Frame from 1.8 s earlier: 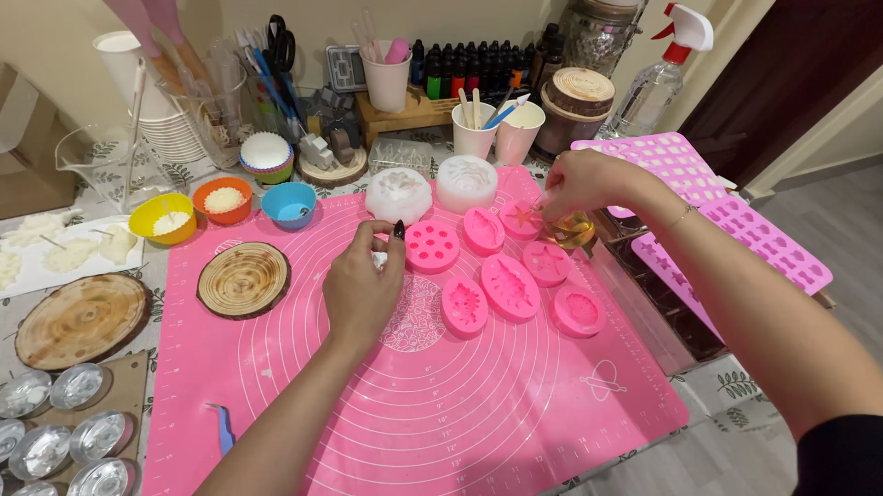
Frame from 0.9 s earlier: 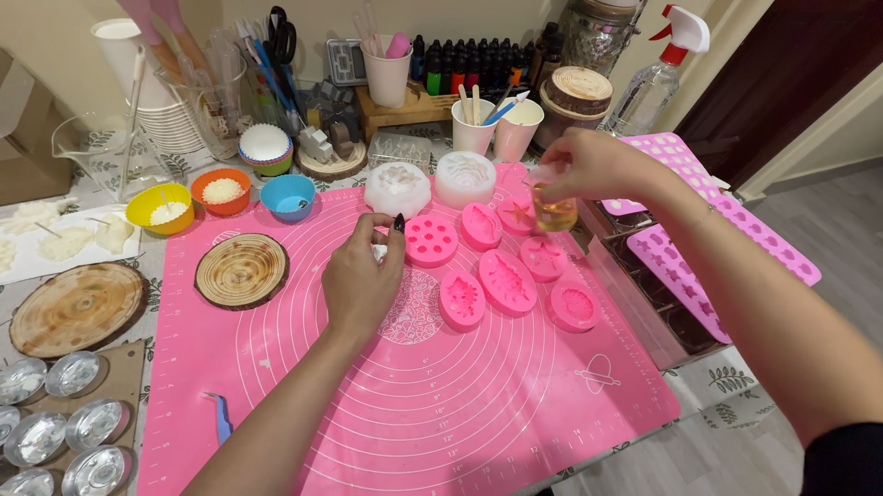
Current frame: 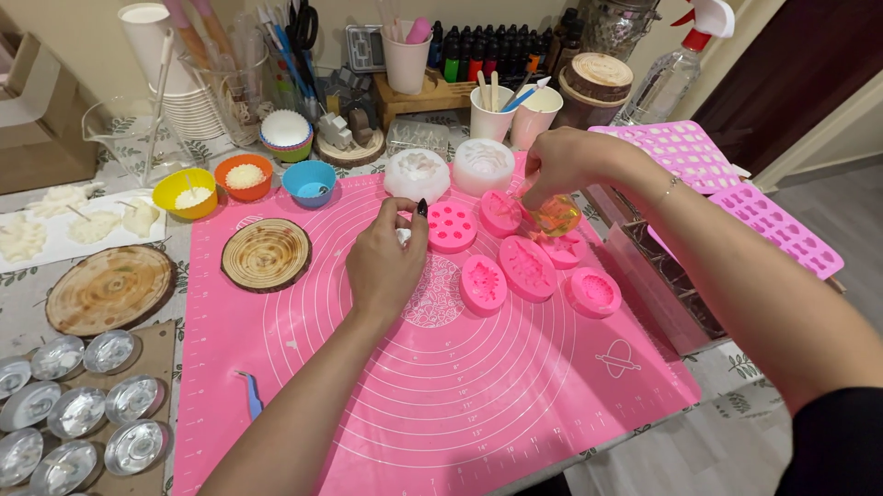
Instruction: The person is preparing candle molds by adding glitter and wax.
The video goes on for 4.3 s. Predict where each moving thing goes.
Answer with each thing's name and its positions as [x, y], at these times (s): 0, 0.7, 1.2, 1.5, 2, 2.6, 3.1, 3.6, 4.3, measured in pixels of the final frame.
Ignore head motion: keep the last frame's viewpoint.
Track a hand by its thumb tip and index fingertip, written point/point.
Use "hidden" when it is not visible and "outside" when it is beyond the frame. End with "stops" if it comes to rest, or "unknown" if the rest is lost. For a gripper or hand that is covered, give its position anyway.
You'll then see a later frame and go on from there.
small glass beaker: [552, 212] [553, 212] [553, 212] [552, 213] [551, 212] [550, 212] [551, 213] [552, 214] [559, 187]
right hand: [534, 207]/[545, 183] [536, 207]/[545, 182] [536, 207]/[542, 180] [536, 208]/[541, 181] [534, 209]/[540, 182] [533, 208]/[540, 183] [535, 208]/[539, 181] [535, 209]/[542, 182] [554, 182]/[563, 148]

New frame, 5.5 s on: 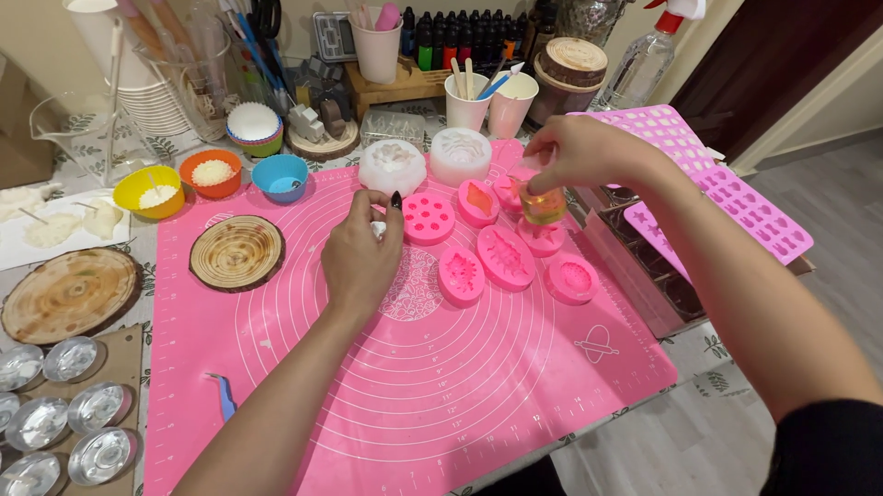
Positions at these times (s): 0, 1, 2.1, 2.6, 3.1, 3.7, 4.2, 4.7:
small glass beaker: [539, 198] [528, 199] [528, 202] [528, 196] [525, 226] [497, 245] [490, 246] [487, 246]
right hand: [534, 192]/[536, 155] [510, 195]/[518, 165] [511, 199]/[519, 168] [519, 191]/[526, 153] [525, 237]/[513, 185] [511, 272]/[477, 218] [505, 274]/[473, 217] [502, 274]/[473, 217]

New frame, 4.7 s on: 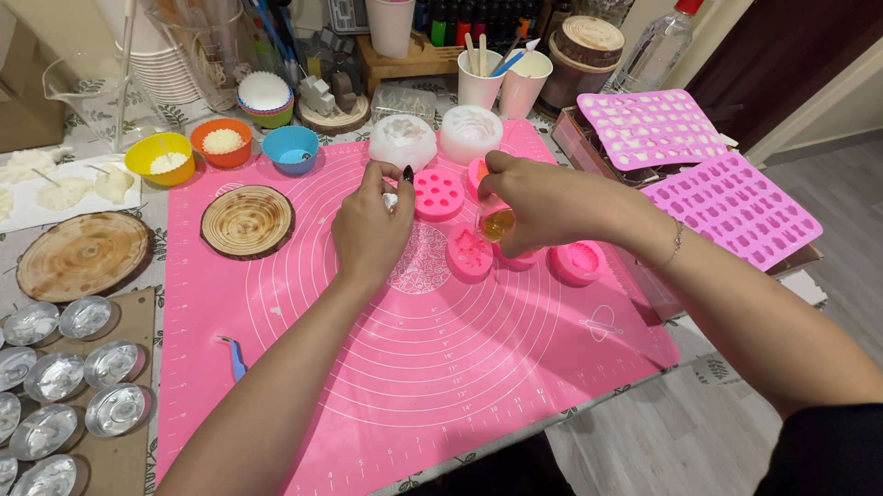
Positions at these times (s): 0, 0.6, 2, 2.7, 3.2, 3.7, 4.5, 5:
small glass beaker: [495, 219] [495, 221] [495, 222] [497, 223] [496, 223] [499, 225] [553, 203] [542, 212]
right hand: [509, 247]/[481, 190] [507, 251]/[481, 196] [510, 256]/[480, 198] [511, 258]/[480, 198] [512, 257]/[480, 201] [511, 257]/[480, 199] [555, 232]/[540, 173] [548, 241]/[527, 184]

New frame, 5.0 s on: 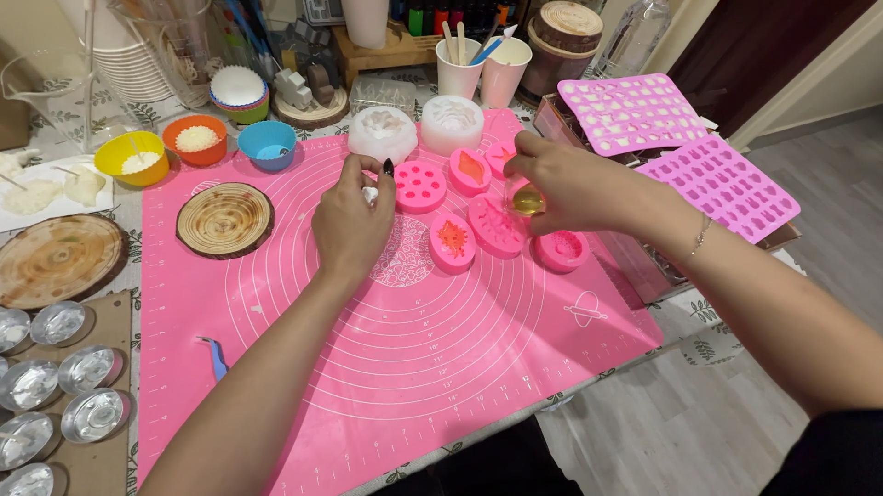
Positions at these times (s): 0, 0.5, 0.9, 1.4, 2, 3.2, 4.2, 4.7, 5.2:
small glass beaker: [524, 198] [521, 200] [521, 201] [521, 201] [522, 199] [584, 186] [580, 209] stops
right hand: [531, 228]/[508, 171] [536, 230]/[505, 174] [533, 231]/[504, 173] [533, 230]/[504, 174] [532, 229]/[501, 172] [589, 181]/[590, 146] [559, 197]/[576, 178] stops

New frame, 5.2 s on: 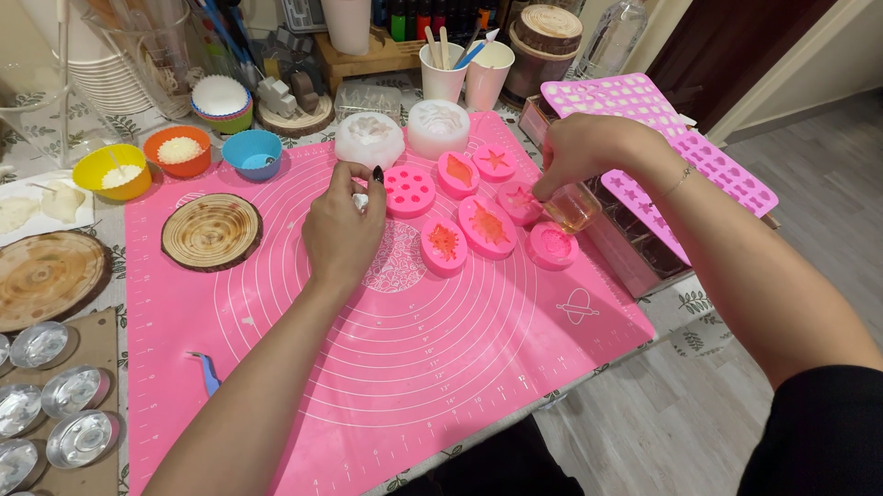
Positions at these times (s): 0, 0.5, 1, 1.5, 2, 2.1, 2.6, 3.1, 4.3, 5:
small glass beaker: [570, 205] [570, 205] [570, 204] [572, 206] [570, 206] [571, 206] [571, 205] [570, 206] [570, 204] [594, 162]
right hand: [544, 200]/[567, 180] [543, 200]/[566, 180] [543, 200]/[571, 181] [544, 201]/[567, 181] [542, 201]/[570, 186] [541, 202]/[568, 185] [544, 201]/[561, 180] [542, 202]/[564, 183] [548, 197]/[562, 175] [616, 150]/[618, 122]

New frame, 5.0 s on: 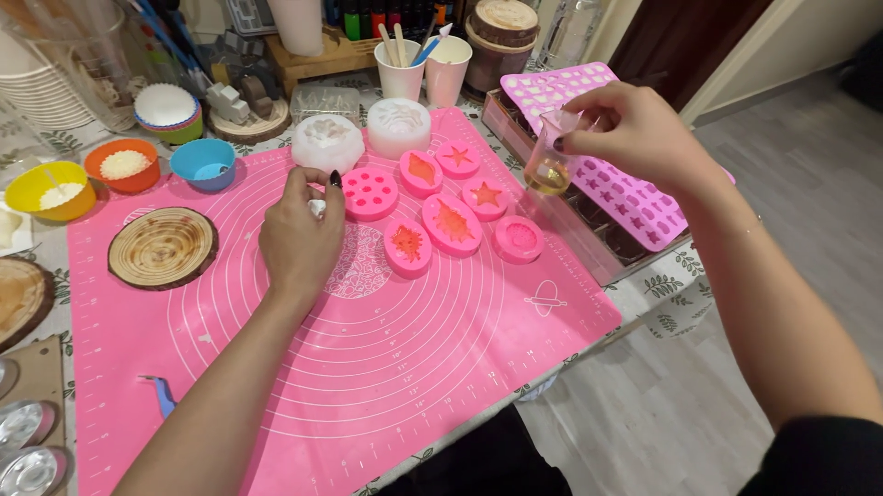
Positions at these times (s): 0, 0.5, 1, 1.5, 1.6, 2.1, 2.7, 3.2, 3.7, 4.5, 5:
small glass beaker: [553, 157] [558, 208] [563, 256] [568, 253] [566, 250] [568, 244] [569, 232] [572, 230] [571, 230] [569, 228] [567, 223]
right hand: [572, 145]/[574, 117] [564, 195]/[565, 164] [545, 245]/[553, 223] [542, 243]/[558, 230] [541, 242]/[555, 238] [541, 240]/[560, 231] [535, 239]/[565, 218] [542, 230]/[560, 216] [536, 233]/[563, 211] [537, 228]/[565, 203] [537, 222]/[567, 193]

